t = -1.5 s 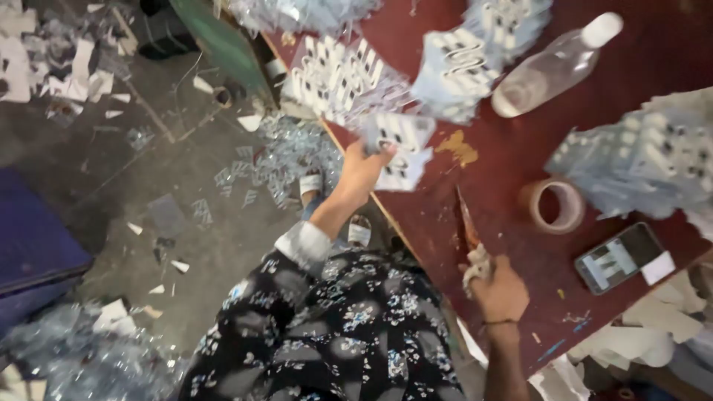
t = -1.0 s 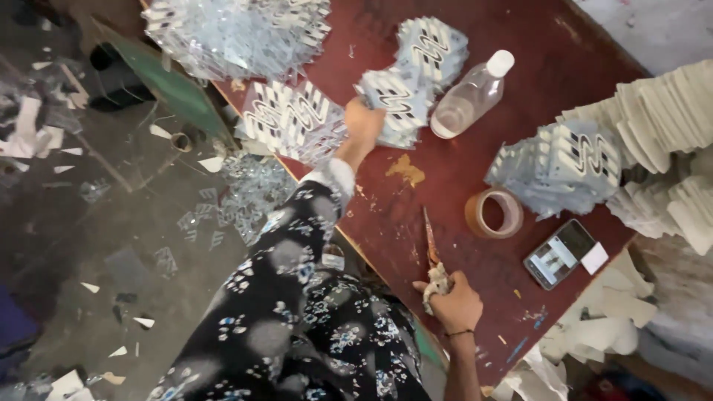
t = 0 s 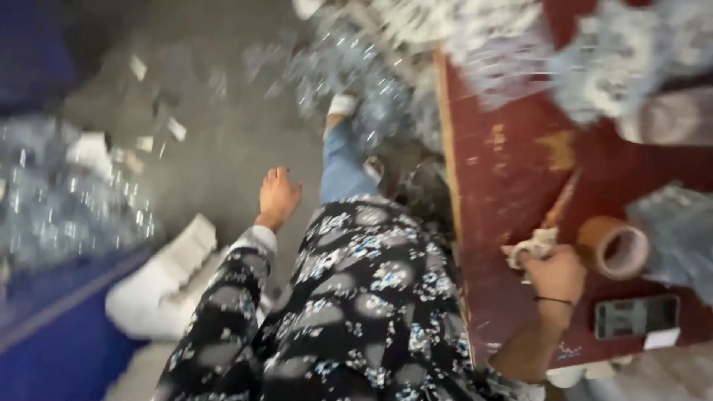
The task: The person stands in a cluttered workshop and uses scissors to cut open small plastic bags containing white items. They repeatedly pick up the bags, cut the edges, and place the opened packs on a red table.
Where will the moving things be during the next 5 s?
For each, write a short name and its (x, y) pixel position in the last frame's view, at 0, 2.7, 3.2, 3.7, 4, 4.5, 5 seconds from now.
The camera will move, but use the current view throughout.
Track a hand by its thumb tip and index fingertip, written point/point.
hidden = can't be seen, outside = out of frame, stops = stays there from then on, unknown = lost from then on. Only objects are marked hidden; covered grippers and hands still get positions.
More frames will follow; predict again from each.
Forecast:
scissors with cloth-wrapped handles: (548, 226) hidden hidden hidden hidden (438, 168) (450, 205)
left hand: (299, 184)/(286, 170) (257, 206)/(256, 211) (266, 213)/(258, 215) (283, 204)/(277, 206) (292, 201)/(283, 201) (227, 195)/(218, 193) (267, 212)/(264, 215)

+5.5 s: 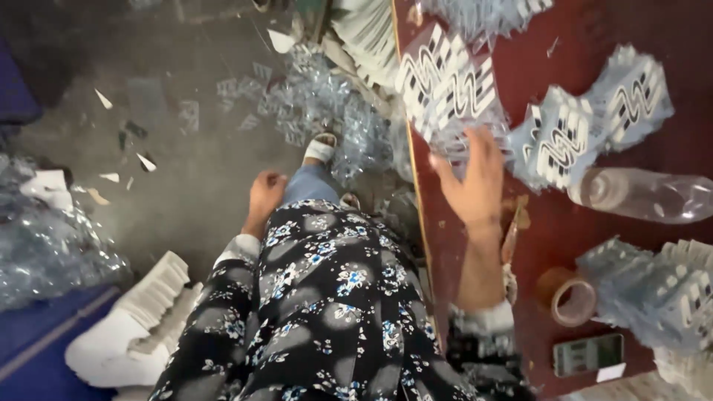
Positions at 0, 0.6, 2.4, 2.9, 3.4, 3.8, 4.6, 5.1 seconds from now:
stack of printed plastic packs: hidden hidden hidden hidden (314, 51) outside (455, 37) (456, 40)
small spread of printed plastic packs: (451, 91) (426, 106) hidden hidden hidden outside (525, 28) (520, 67)
left hand: (284, 176)/(276, 173) (381, 172)/(383, 149) (334, 80)/(334, 77) (325, 74)/(323, 65) (313, 67)/(314, 59) (324, 2)/outside outside/(474, 6) outside
right hand: (438, 155)/(473, 125) (438, 144)/(445, 125) (505, 145)/(506, 140) unknown

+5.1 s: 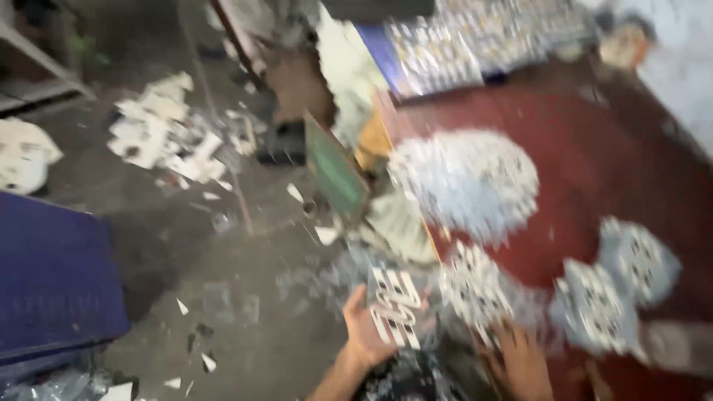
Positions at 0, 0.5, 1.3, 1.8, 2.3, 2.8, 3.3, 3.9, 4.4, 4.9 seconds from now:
stack of printed plastic packs: (398, 306) (403, 301) (388, 309) (387, 308) (390, 307) (393, 312) (369, 299) (367, 300) (375, 307) (365, 316)
small spread of printed plastic packs: (485, 290) (480, 291) (478, 293) (486, 301) (486, 301) (487, 303) (466, 299) (463, 309) hidden hidden
left hand: (359, 281)/(411, 273) (387, 299)/(422, 298) (375, 294)/(412, 297) (379, 295)/(414, 299) (383, 303)/(414, 301) (382, 306)/(416, 300) (356, 280)/(385, 270) (358, 275)/(384, 273) (346, 289)/(370, 274) (343, 296)/(374, 288)
right hand: (489, 346)/(494, 319) (493, 350)/(498, 342) (459, 325)/(466, 307) (485, 313)/(487, 307) (451, 305)/(463, 296) (489, 352)/(478, 341) (463, 303)/(471, 286) (443, 323)/(448, 312) (379, 352)/(405, 280) (371, 318)/(376, 256)

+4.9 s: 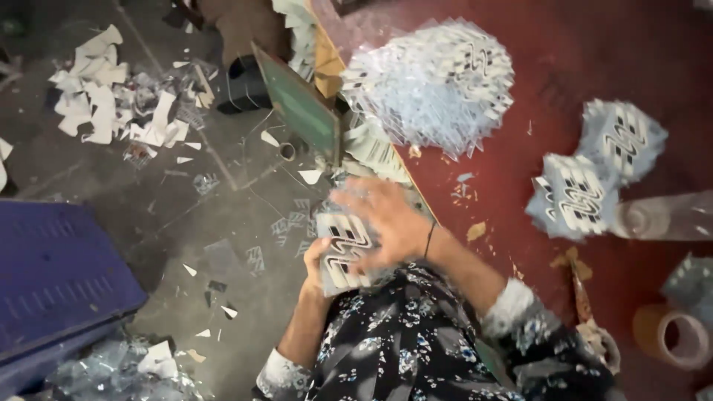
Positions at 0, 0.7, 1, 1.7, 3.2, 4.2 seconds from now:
stack of printed plastic packs: (348, 251) (314, 262) (309, 264) (301, 269) (305, 264) (310, 264)
large heap of printed plastic packs: (435, 87) (437, 91) (430, 82) (440, 140) stops
left hand: (324, 238)/(356, 223) (280, 256)/(309, 219) (275, 255)/(307, 221) (266, 260)/(299, 227) (270, 250)/(306, 212) (270, 253)/(310, 213)
right hand: (351, 251)/(337, 190) (382, 120)/(390, 87) (417, 132)/(412, 114) (505, 151)/(494, 146) (345, 274)/(339, 271) (346, 275)/(353, 242)

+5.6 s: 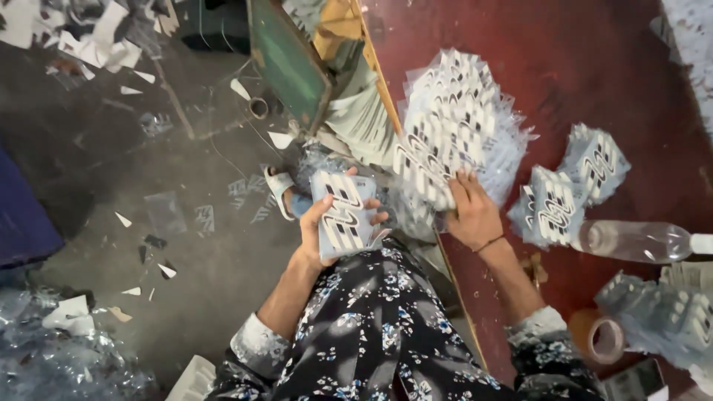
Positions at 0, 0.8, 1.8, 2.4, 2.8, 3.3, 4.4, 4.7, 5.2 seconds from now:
scissors with cloth-wrapped handles: (520, 320) (520, 320) (520, 320) (527, 326) (516, 316) (410, 265) (410, 231) (408, 237) (409, 253)
stack of printed plastic packs: (344, 213) (324, 222) (340, 234) (354, 235) (351, 219) (323, 204) (347, 219) (347, 224) (341, 222)
left hand: (328, 200)/(355, 172) (307, 222)/(329, 176) (333, 244)/(360, 225) (329, 242)/(330, 244) (332, 237)/(378, 196) (295, 214)/(357, 185) (314, 231)/(368, 201) (311, 233)/(362, 203) (306, 221)/(343, 197)
right hand: (461, 202)/(459, 176) (407, 191)/(410, 173) (339, 271)/(338, 202) (517, 358)/(537, 348) (497, 333)/(492, 321) (433, 298)/(396, 289) (428, 298)/(388, 244) (393, 298)/(379, 243) (390, 290)/(388, 262)

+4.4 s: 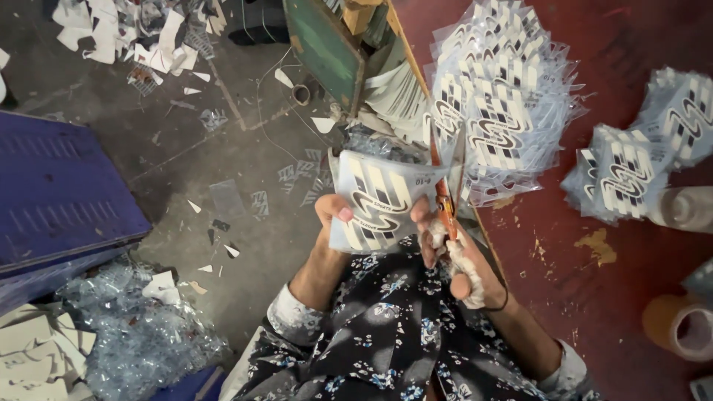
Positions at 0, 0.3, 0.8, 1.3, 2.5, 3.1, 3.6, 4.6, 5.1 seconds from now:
scissors with cloth-wrapped handles: (448, 214) (444, 219) (446, 234) (430, 251) (448, 267) (458, 272) (523, 257) (454, 270) (450, 271)
stack of printed plastic packs: (379, 203) (380, 208) (376, 204) (380, 200) (439, 231) (443, 238) (400, 244) (405, 237) (397, 233)
left hand: (344, 217)/(401, 183) (343, 218)/(395, 185) (339, 205)/(377, 177) (403, 240)/(392, 191) (426, 260)/(432, 252) (427, 266)/(435, 259) (406, 221)/(408, 214) (401, 215)/(404, 206) (413, 252)/(393, 216)
right hand: (467, 290)/(425, 227) (430, 286)/(416, 226) (431, 273)/(428, 244) (426, 274)/(435, 235) (441, 285)/(450, 253) (455, 289)/(460, 269) (497, 302)/(500, 272) (455, 328)/(454, 287) (443, 303)/(456, 282)

